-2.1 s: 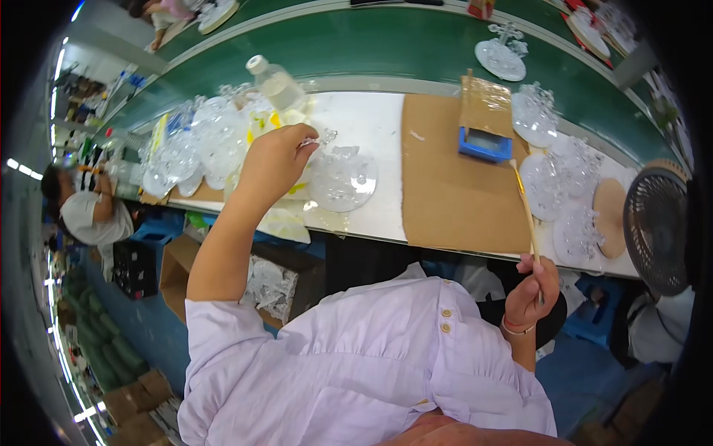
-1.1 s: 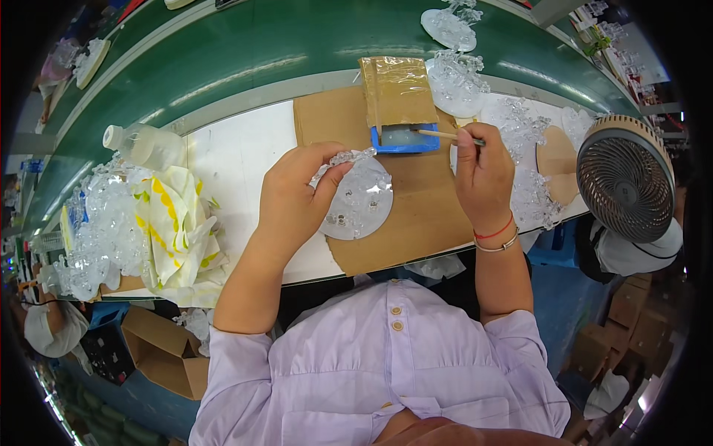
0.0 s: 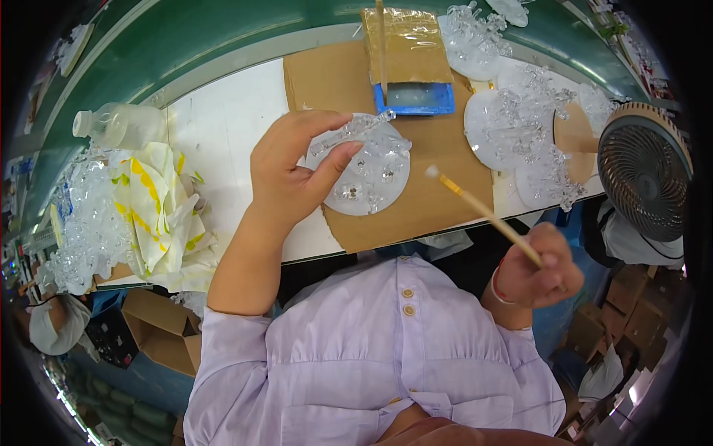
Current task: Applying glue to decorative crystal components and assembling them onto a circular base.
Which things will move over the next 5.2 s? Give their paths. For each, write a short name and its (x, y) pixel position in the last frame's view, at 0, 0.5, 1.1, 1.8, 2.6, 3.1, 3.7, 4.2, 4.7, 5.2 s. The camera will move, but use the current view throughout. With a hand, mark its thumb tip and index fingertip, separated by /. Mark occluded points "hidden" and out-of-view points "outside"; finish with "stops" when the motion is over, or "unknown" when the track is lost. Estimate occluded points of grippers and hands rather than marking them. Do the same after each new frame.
clear crystal cross ornament on a round white base: (365, 163) (369, 163) (364, 160) (362, 162) (364, 184) (359, 166) (360, 165) (358, 167) (362, 163) (372, 160)
wooden-handled glue brush: (488, 215) (418, 225) (401, 196) (417, 188) (391, 192) (364, 206) (361, 171) (367, 148) (418, 178) (501, 183)
left hand: (353, 143)/(345, 118) (344, 142)/(339, 122) (348, 140)/(345, 121) (359, 137)/(354, 118) (381, 138)/(371, 124) (359, 136)/(356, 118) (354, 141)/(350, 123) (349, 137)/(345, 124) (349, 142)/(344, 127) (348, 143)/(345, 127)
right hand: (552, 263)/(553, 244) (433, 267)/(452, 257) (406, 238)/(420, 234) (454, 196)/(458, 185) (424, 222)/(424, 215) (374, 247)/(390, 242) (358, 195)/(371, 181) (366, 149)/(384, 139) (430, 182)/(440, 177) (573, 247)/(568, 227)

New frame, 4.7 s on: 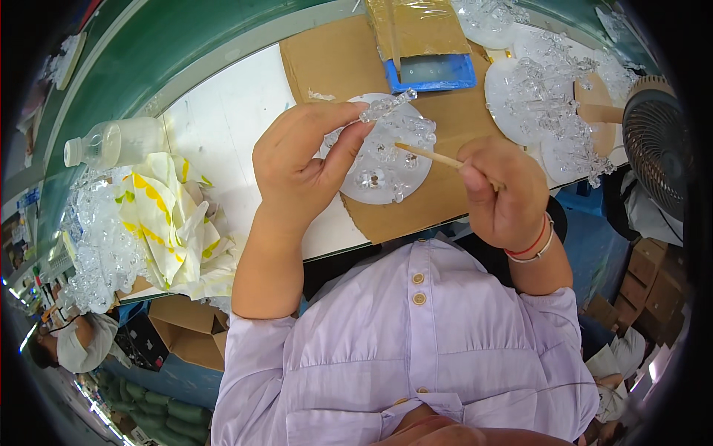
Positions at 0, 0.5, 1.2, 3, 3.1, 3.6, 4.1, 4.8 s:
wooden-handled glue brush: (446, 161) (538, 165) (508, 76) (421, 142) (423, 140) (463, 152) (469, 143) (486, 146)
left hand: (363, 125)/(356, 110) (362, 126)/(357, 109) (361, 128)/(357, 111) (361, 124)/(356, 108) (363, 124)/(357, 108) (362, 127)/(355, 112) (354, 126)/(348, 114) (338, 120)/(325, 93)
right hand: (460, 165)/(470, 158) (615, 240)/(608, 215) (539, 79)/(540, 78) (443, 152)/(452, 148) (447, 148)/(455, 142) (481, 153)/(489, 152) (474, 149)/(485, 141) (497, 159)/(504, 151)

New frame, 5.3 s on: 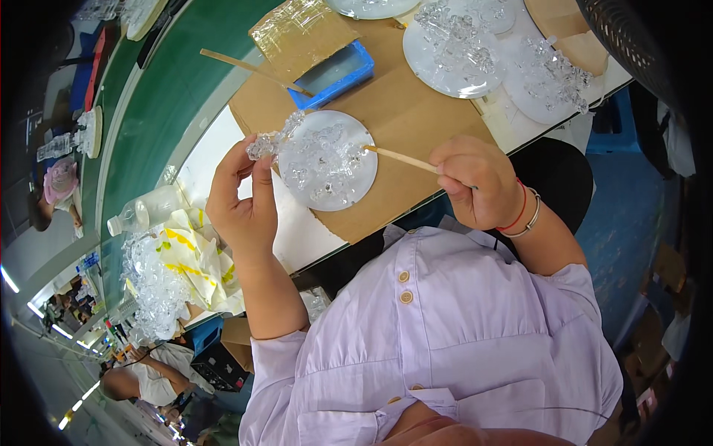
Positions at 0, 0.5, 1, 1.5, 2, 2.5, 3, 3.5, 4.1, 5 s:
clear crystal cross ornament on a round white base: (319, 157) (319, 162) (318, 176) (318, 188) (317, 195) (318, 181) (324, 179) stops
wooden-handled glue brush: (407, 159) (410, 172) (405, 193) (398, 209) (403, 212) (411, 176) (411, 158) (408, 209) (414, 202) (414, 184)
left hand: (266, 155)/(250, 139) (266, 160)/(249, 144) (268, 182)/(246, 163) (268, 199)/(246, 177) (267, 213)/(251, 191) (263, 202)/(246, 182) (265, 204)/(246, 184) (272, 208)/(248, 189) (281, 214)/(264, 195) (294, 211)/(274, 200)
right hand: (438, 176)/(443, 170) (436, 188)/(441, 184) (433, 210)/(436, 209) (421, 224)/(427, 221) (430, 221)/(433, 219) (427, 175)/(431, 172) (424, 160)/(429, 156) (432, 217)/(441, 218) (436, 209)/(441, 209) (432, 188)/(435, 188)

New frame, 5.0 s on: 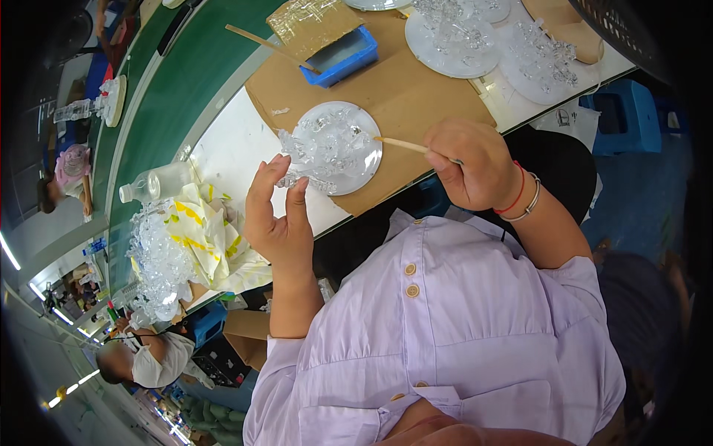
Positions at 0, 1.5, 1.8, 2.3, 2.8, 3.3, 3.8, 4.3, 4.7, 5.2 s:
wooden-handled glue brush: (413, 146) (412, 156) (411, 145) (409, 136) (419, 76) (362, 29) (396, 119) (376, 116) (383, 122) (392, 151)
left hand: (300, 177)/(282, 163) (322, 187)/(302, 179) (328, 184)/(306, 178) (337, 175)/(316, 170) (331, 169)/(307, 169) (333, 176)/(304, 167) (326, 179)/(310, 173) stops
right hand: (430, 151)/(433, 149) (436, 154)/(443, 155) (434, 148)/(441, 148) (427, 141)/(435, 137) (470, 82)/(474, 78) (359, 14)/(374, 12) (414, 115)/(416, 108) (389, 115)/(392, 110) (393, 124)/(398, 119) (415, 159)/(419, 153)

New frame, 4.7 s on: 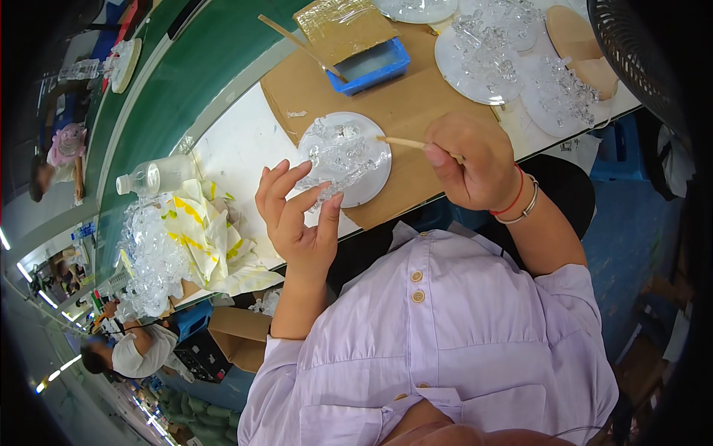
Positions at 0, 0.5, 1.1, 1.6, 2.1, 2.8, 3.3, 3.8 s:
clear crystal cross ornament on a round white base: (343, 161) (343, 161) (346, 167) (350, 162) (356, 150) (353, 149) (353, 152) (364, 148)
wooden-handled glue brush: (414, 144) (419, 173) (420, 174) (424, 167) (436, 144) (410, 181) (425, 53) (446, 67)
left hand: (340, 193)/(328, 186) (338, 189)/(328, 186) (348, 193)/(334, 185) (351, 197)/(355, 176) (354, 168)/(352, 146) (349, 164)/(348, 136) (346, 158)/(340, 128) (381, 156)/(373, 132)
right hand: (424, 147)/(430, 142) (440, 184)/(446, 179) (443, 179)/(450, 177) (447, 175)/(451, 175) (454, 146)/(460, 143) (436, 183)/(438, 181) (440, 42)/(448, 36) (475, 65)/(478, 65)

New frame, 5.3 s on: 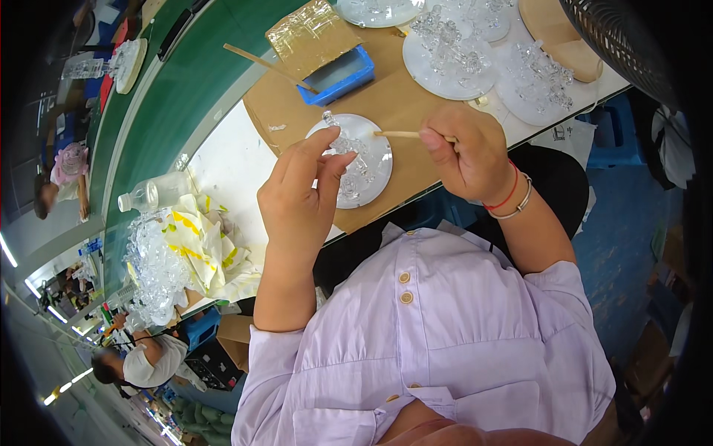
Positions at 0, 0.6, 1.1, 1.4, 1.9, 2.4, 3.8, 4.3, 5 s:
clear crystal cross ornament on a round white base: (350, 159) (351, 156) (350, 156) (349, 157) (350, 158) (351, 156) (317, 220) (237, 154) (236, 18)
wooden-handled glue brush: (411, 135) (413, 167) (419, 145) (420, 164) (415, 184) (416, 141) (451, 222) (471, 187) (472, 140)
left hand: (345, 154)/(333, 133) (342, 140)/(329, 122) (346, 137)/(330, 117) (342, 132)/(327, 111) (350, 135)/(332, 115) (352, 135)/(334, 115) (269, 200)/(242, 197) (179, 136)/(165, 147) (226, 11)/(198, 5)
right hand: (426, 130)/(433, 130) (429, 162)/(435, 161) (435, 141)/(440, 140) (439, 161)/(444, 159) (439, 187)/(443, 188) (437, 139)/(441, 139) (494, 240)/(504, 231) (559, 255)/(556, 217) (548, 237)/(545, 202)

